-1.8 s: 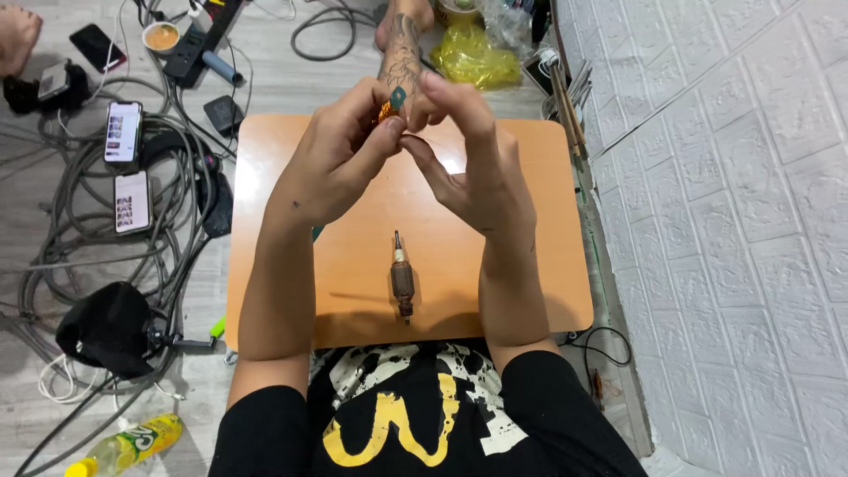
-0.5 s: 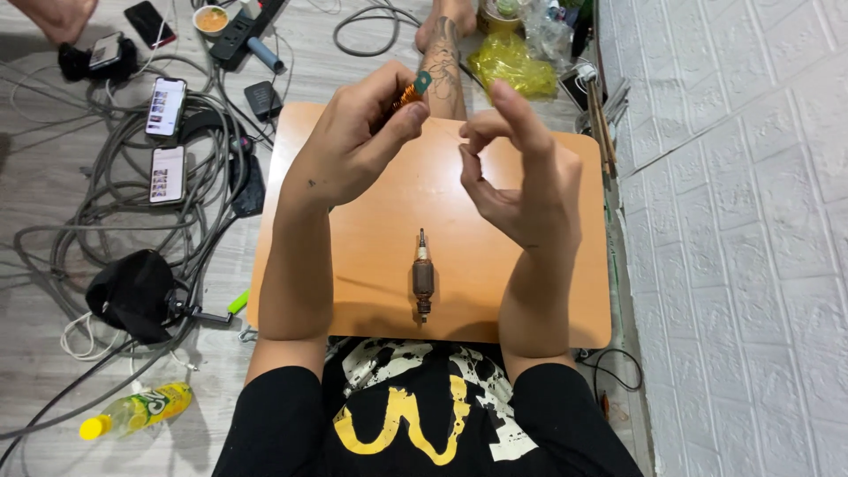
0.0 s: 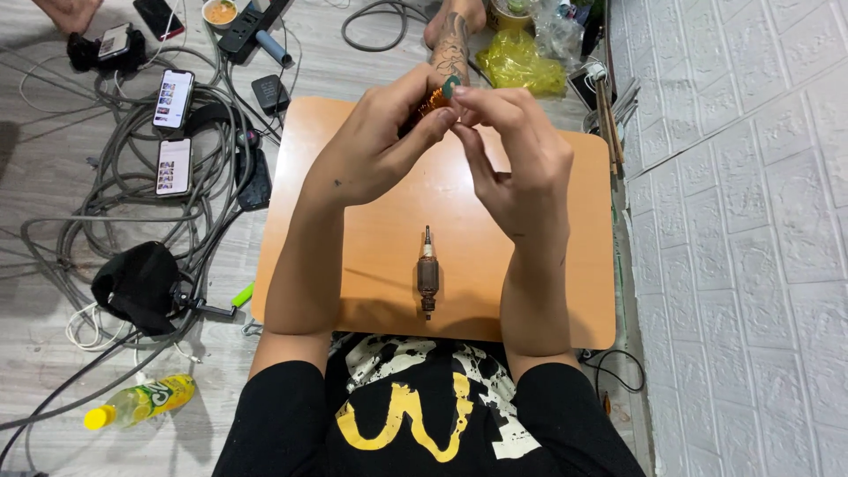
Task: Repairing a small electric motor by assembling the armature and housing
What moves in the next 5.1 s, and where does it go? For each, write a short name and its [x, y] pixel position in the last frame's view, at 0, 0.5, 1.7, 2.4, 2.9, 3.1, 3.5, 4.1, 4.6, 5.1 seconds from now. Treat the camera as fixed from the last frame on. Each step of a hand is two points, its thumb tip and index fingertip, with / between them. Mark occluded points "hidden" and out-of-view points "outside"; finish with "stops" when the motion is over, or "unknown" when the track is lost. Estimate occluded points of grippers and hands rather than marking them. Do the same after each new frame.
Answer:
teal hacksaw blade wound with copper wire: [440, 97] [437, 89] [434, 89] [415, 61] [446, 92] [440, 88] [433, 81] [414, 116] [436, 116] [437, 96]
left hand: [455, 109]/[455, 114] [443, 100]/[440, 114] [443, 101]/[447, 107] [428, 72]/[426, 90] [454, 102]/[454, 110] [454, 98]/[464, 99] [451, 90]/[463, 89] [375, 67]/[411, 82] [367, 54]/[404, 64] [362, 36]/[400, 41]
right hand: [460, 116]/[462, 95] [491, 123]/[501, 83] [475, 129]/[482, 89] [495, 126]/[507, 69] [463, 106]/[473, 106] [468, 112]/[484, 94] [484, 111]/[502, 85] [433, 134]/[416, 127] [446, 130]/[424, 116] [460, 121]/[442, 80]

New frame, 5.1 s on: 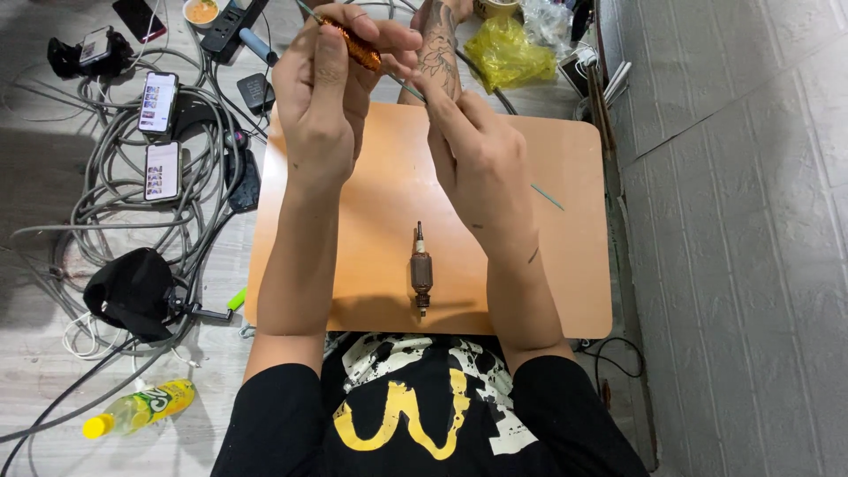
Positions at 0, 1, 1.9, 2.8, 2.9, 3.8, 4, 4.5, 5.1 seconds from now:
teal hacksaw blade wound with copper wire: [416, 93] [419, 106] [364, 106] [409, 111] [409, 110] [429, 112] [435, 113] [434, 112] [481, 132]
left hand: [330, 34]/[372, 37] [324, 52]/[367, 50] [316, 82]/[351, 103] [315, 52]/[355, 71] [318, 52]/[353, 70] [348, 51]/[396, 55] [347, 50]/[407, 38] [316, 45]/[405, 18] outside
right hand: [442, 117]/[421, 75] [428, 109]/[414, 88] [418, 130]/[409, 162] [416, 116]/[416, 129] [416, 116]/[419, 134] [420, 112]/[424, 107] [423, 108]/[423, 105] [419, 108]/[423, 105] [442, 126]/[445, 119]

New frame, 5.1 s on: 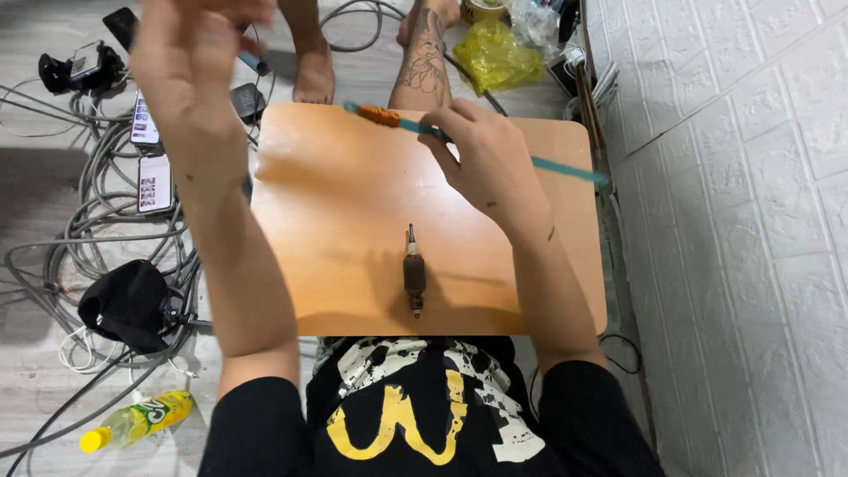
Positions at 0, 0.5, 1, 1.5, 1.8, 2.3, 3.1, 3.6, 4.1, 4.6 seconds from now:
teal hacksaw blade wound with copper wire: [464, 140] [493, 188] [486, 185] [481, 184] [480, 187] [483, 189] [482, 192] [478, 190] stops
motor armature: [413, 273] [425, 266] [436, 262] [431, 262] [431, 262] [419, 305] stops
left hand: [215, 14]/outside [449, 313]/[439, 257] [415, 274]/[435, 248] [411, 177]/[415, 147] [407, 177]/[410, 168] [416, 305]/[419, 277] [438, 296]/[435, 282] [404, 190]/[404, 158] [403, 178]/[411, 168] [409, 183]/[413, 167]
right hand: [425, 135]/[428, 128] [453, 182]/[450, 173] [455, 178]/[453, 171] [452, 178]/[448, 171] [448, 182]/[444, 175] [450, 185]/[447, 177] [449, 188]/[446, 179] stops

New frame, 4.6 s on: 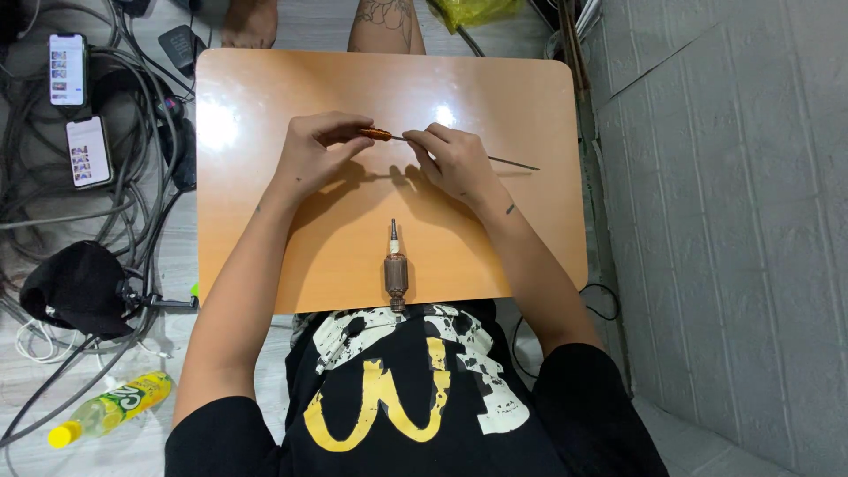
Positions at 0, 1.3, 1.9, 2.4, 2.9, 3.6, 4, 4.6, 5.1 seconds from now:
teal hacksaw blade wound with copper wire: [444, 147] [445, 151] [442, 151] [443, 153] [451, 152] [460, 145] [470, 141] [443, 157] [446, 168]
left hand: [369, 140]/[372, 121] [357, 139]/[360, 124] [354, 132]/[360, 127] [326, 100]/[324, 105] [331, 113]/[329, 110] [351, 133]/[356, 146] [318, 126]/[318, 139] [373, 129]/[379, 136] [337, 110]/[344, 118]
right hand: [415, 139]/[406, 138] [406, 146]/[401, 135] [406, 142]/[403, 139] [407, 144]/[402, 134] [418, 134]/[411, 119] [435, 120]/[430, 114] [445, 111]/[440, 105] [403, 138]/[404, 128] [400, 152]/[401, 141]

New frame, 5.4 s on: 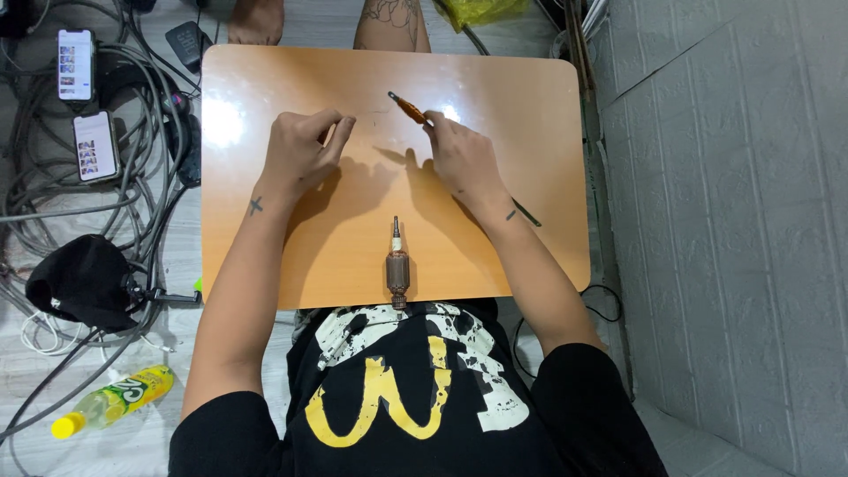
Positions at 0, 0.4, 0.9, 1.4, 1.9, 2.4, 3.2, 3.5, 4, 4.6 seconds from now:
teal hacksaw blade wound with copper wire: [462, 158] [461, 164] [477, 167] [488, 159] [478, 158] [493, 146] stops
motor armature: [399, 269] [399, 269] [399, 269] [399, 269] [399, 269] [399, 269] [401, 258] [335, 214] [350, 108] [344, 112]
left hand: [346, 118]/[337, 135] [318, 106]/[310, 121] [298, 94]/[299, 101] [315, 101]/[319, 108] [339, 120]/[335, 130] [344, 197]/[334, 208] [405, 280]/[394, 261] [344, 227]/[337, 195] [361, 123]/[360, 100] [342, 108]/[351, 75]
right hand: [427, 129]/[427, 118] [410, 153]/[410, 138] [428, 139]/[441, 143] [439, 139]/[429, 116] [432, 135]/[428, 113] [449, 117]/[453, 95] [370, 155]/[358, 125] [339, 143]/[339, 140] [409, 98]/[400, 98] [386, 129]/[379, 127]

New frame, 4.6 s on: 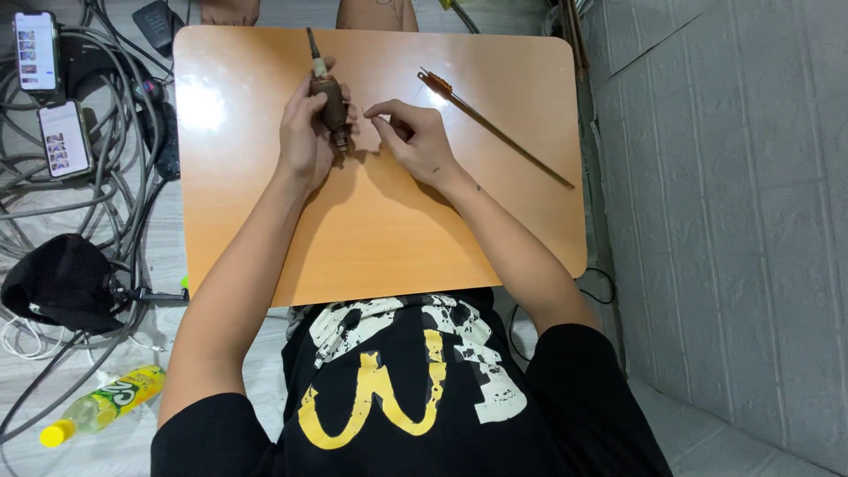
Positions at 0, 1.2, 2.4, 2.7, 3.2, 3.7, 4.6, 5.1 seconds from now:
motor armature: [329, 102] [365, 146] [340, 132] [340, 133] [340, 131] [334, 129] [340, 131] [355, 125]
left hand: [326, 97]/[334, 61] [345, 105]/[381, 112] [334, 99]/[364, 99] [330, 104]/[366, 104] [328, 97]/[364, 99] [330, 106]/[357, 102] [337, 106]/[361, 101] [366, 125]/[369, 99]
right hand: [374, 119]/[367, 117] [382, 109]/[366, 112] [398, 111]/[396, 120] [391, 115]/[383, 126] [390, 123]/[383, 137] [388, 118]/[384, 137] [387, 117]/[383, 113] [381, 115]/[379, 118]

